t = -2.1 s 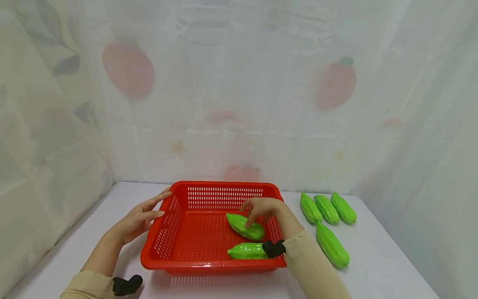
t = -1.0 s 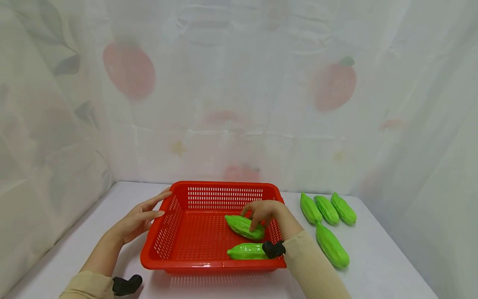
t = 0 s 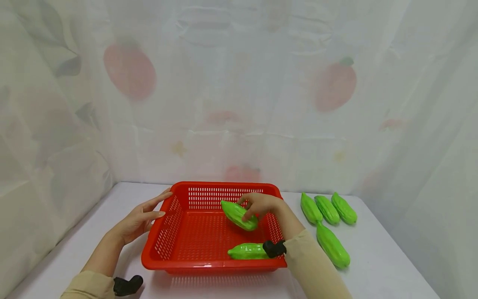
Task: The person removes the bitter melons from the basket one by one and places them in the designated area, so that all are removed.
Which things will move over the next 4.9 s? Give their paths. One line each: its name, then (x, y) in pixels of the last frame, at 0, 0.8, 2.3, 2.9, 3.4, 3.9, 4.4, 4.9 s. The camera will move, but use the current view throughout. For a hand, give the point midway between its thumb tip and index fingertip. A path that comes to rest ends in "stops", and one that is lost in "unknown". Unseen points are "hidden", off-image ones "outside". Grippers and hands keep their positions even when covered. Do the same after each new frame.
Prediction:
green bitter melon: (240, 215) (242, 201) (274, 183) (295, 188) (311, 190) (328, 198) (341, 210) (350, 229)
right hand: (234, 215) (237, 198) (271, 180) (293, 186) (310, 188) (327, 194) (340, 207) (350, 225)

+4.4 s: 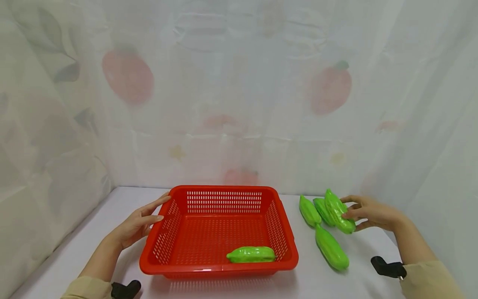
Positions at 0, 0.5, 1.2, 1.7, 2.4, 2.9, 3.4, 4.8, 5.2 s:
green bitter melon: (339, 212) (348, 231) (351, 244) stops
right hand: (338, 209) (348, 227) (351, 240) (350, 247) (351, 245) (352, 246) (352, 246) (330, 204) (318, 199)

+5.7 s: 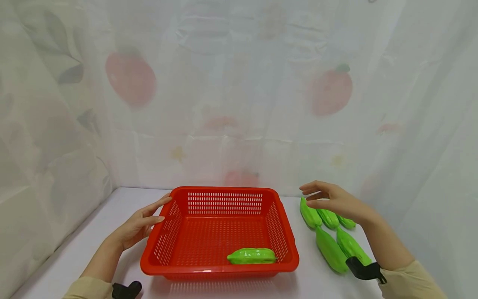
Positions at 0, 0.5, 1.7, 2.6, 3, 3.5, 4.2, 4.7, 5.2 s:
right hand: (299, 198) (279, 196) (233, 202) (229, 216) (232, 232) (242, 246) (248, 251) (250, 254) (250, 255)

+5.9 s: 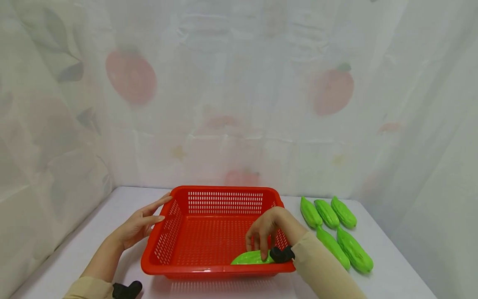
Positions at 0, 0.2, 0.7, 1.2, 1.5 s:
green bitter melon: (253, 258) (253, 259) (250, 257) (245, 252) (244, 244)
right hand: (251, 257) (252, 258) (248, 256) (244, 250) (242, 244)

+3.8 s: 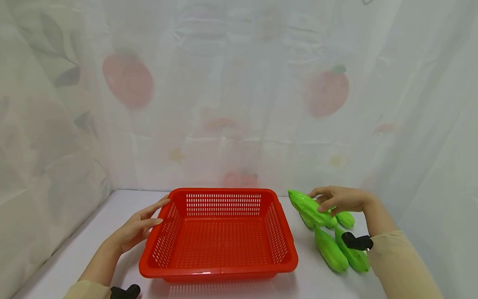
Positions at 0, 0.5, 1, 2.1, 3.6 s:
green bitter melon: (312, 209) (329, 214) (347, 219) (369, 243) (370, 247)
right hand: (309, 205) (329, 211) (349, 218) (373, 243) (372, 248)

